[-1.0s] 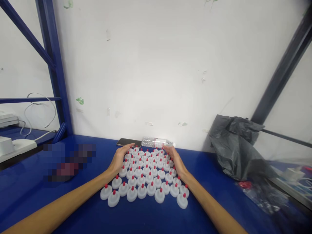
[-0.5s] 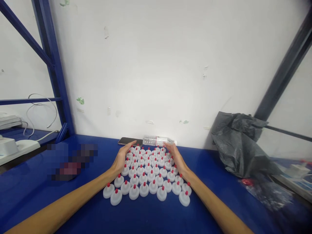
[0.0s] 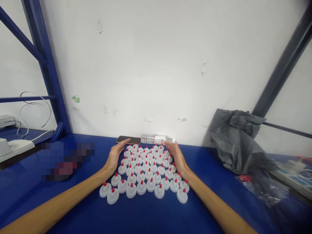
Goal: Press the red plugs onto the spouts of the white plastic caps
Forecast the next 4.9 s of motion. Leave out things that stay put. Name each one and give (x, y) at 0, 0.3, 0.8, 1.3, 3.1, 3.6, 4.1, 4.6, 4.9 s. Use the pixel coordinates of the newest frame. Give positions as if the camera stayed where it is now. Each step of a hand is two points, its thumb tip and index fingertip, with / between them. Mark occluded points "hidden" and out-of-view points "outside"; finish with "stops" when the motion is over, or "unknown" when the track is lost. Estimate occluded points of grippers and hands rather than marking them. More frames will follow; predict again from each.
left hand: (122, 143)/(129, 140) (119, 142)/(127, 141) (114, 139)/(111, 150) (115, 143)/(116, 149) (120, 144)/(119, 154) (120, 144)/(120, 154) (120, 144)/(119, 154) (108, 170)/(112, 168) (104, 187)/(111, 184)
right hand: (176, 141)/(164, 142) (178, 141)/(167, 142) (181, 143)/(178, 149) (180, 149)/(177, 156) (177, 145)/(173, 156) stops

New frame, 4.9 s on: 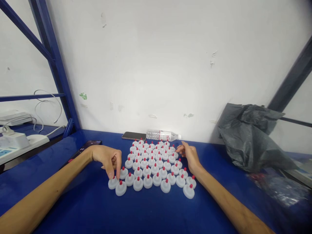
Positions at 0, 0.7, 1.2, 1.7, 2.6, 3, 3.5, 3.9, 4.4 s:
white plastic spout cap: (114, 183) (134, 145) (153, 153) (154, 157) (181, 151) stops
white plastic spout cap: (175, 155) (175, 155) (175, 155) (175, 155) (175, 155) (176, 156) (169, 149) (154, 159) (155, 157)
small red plug: (113, 177) (132, 140) (139, 147) (147, 155) (127, 150) hidden hidden hidden hidden
small red plug: hidden hidden hidden hidden hidden (175, 151) (167, 144) (151, 157) (149, 153)
left hand: (112, 179)/(118, 177) (135, 138)/(130, 143) unknown
right hand: (181, 139)/(178, 152) (186, 134)/(179, 142) (151, 162)/(148, 147) (160, 160)/(153, 151) (182, 149)/(181, 150) (176, 153)/(175, 153) (169, 151)/(166, 149) (155, 162)/(151, 157) (153, 159)/(149, 154)

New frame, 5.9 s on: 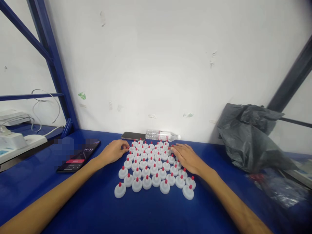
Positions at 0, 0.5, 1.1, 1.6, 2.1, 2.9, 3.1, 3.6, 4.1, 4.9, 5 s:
white plastic spout cap: (172, 150) (173, 148) (156, 159) (184, 137) (190, 153) hidden hidden hidden (190, 157) stops
white plastic spout cap: hidden hidden hidden (168, 153) (168, 153) (169, 153) (169, 153) (169, 149) (153, 161) (190, 148) (189, 150)
small red plug: (172, 147) (170, 145) (152, 157) (133, 152) (122, 148) hidden hidden hidden hidden hidden hidden
small red plug: hidden hidden hidden hidden (168, 149) (167, 146) (167, 146) (166, 144) (150, 161) hidden hidden
left hand: (127, 149)/(129, 149) (124, 141)/(123, 145) (151, 163)/(147, 164) (128, 135)/(124, 147) (120, 144)/(122, 145) (121, 149)/(123, 150) (120, 146)/(124, 147) (137, 146)/(140, 143) (149, 164)/(145, 166) (120, 141)/(122, 141) (119, 143)/(121, 143)
right hand: (173, 150)/(168, 150) (172, 150)/(170, 148) (152, 170)/(152, 167) (183, 141)/(181, 133) (192, 150)/(190, 150) (171, 154)/(164, 151) (171, 153)/(165, 152) (170, 152)/(166, 150) (154, 170)/(151, 168) (189, 144)/(188, 147) (188, 144)/(188, 151)

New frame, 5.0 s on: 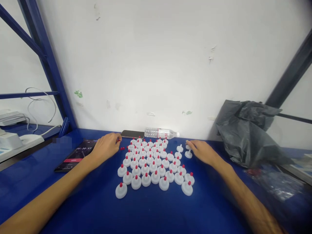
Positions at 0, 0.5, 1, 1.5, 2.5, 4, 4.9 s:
white plastic spout cap: (171, 157) (171, 157) (171, 158) (170, 150) (154, 157) hidden (193, 152)
white plastic spout cap: (177, 162) (177, 162) hidden hidden hidden (180, 162) (154, 160)
small red plug: (172, 153) (172, 153) (171, 149) (170, 145) (149, 154) hidden hidden
small red plug: (178, 158) hidden hidden hidden hidden (181, 158) (150, 158)
left hand: (117, 141)/(120, 142) (118, 148)/(122, 146) (125, 139)/(125, 143) (130, 139)/(131, 142) (148, 159)/(144, 167) unknown
right hand: (187, 142)/(187, 148) (174, 150)/(172, 155) (172, 153)/(171, 150) (172, 148)/(170, 148) (151, 163)/(148, 155) (181, 162)/(179, 161) (153, 163)/(152, 163)

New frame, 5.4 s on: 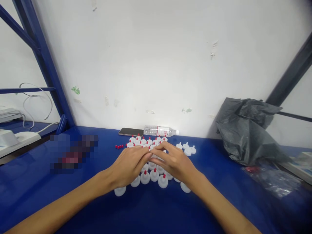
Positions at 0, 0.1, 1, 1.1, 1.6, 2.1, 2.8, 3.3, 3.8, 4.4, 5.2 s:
white plastic spout cap: (154, 156) (157, 150) (188, 159) (188, 159) (188, 159) (188, 159) (188, 159) (188, 159) (188, 159) (188, 159) hidden
white plastic spout cap: (163, 152) (163, 152) (163, 152) (163, 152) (165, 150) (152, 157) (178, 137) (171, 150) stops
white plastic spout cap: hidden hidden hidden hidden hidden hidden (164, 143) (164, 143) (163, 143) (149, 153) (173, 143)
small red plug: hidden hidden hidden hidden hidden (148, 157) (133, 149) (126, 145) hidden hidden hidden
small red plug: hidden hidden hidden hidden hidden hidden hidden hidden hidden (145, 152) (120, 147)
left hand: (150, 155)/(146, 163) (147, 149)/(139, 161) (119, 144)/(121, 146) (119, 146)/(121, 148) (121, 145)/(124, 146) (146, 158)/(144, 156) (126, 134)/(120, 143) (123, 145)/(127, 145) (124, 148)/(125, 151) (144, 154)/(141, 153) (115, 143)/(119, 146)
right hand: (152, 160)/(149, 159) (161, 149)/(158, 149) (182, 148)/(182, 150) (176, 147)/(173, 149) (166, 151)/(163, 149) (152, 163)/(151, 165) (178, 139)/(173, 138) (173, 144)/(171, 150) (163, 142)/(162, 144) (148, 157)/(145, 159) (172, 140)/(170, 145)

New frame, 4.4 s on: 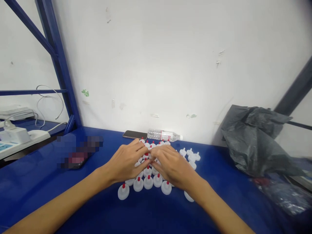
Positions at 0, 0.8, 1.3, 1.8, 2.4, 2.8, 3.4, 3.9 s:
white plastic spout cap: (154, 157) (177, 148) hidden hidden hidden hidden hidden hidden
white plastic spout cap: (163, 151) (163, 151) (163, 152) (158, 151) (167, 144) (169, 149) (169, 153) (169, 153)
small red plug: (150, 156) (124, 149) hidden hidden hidden hidden hidden hidden
small red plug: hidden (164, 147) (159, 147) (154, 146) hidden hidden (127, 148) hidden
left hand: (148, 158)/(146, 157) (120, 145)/(123, 147) (122, 150)/(124, 150) (141, 147)/(142, 145) (136, 139)/(129, 150) (128, 141)/(127, 146) (125, 145)/(127, 149) (128, 144)/(130, 147)
right hand: (153, 160)/(150, 163) (176, 145)/(174, 150) (166, 151)/(160, 150) (158, 154)/(153, 149) (166, 147)/(161, 147) (170, 149)/(166, 149) (170, 144)/(168, 147) (168, 138)/(167, 138)

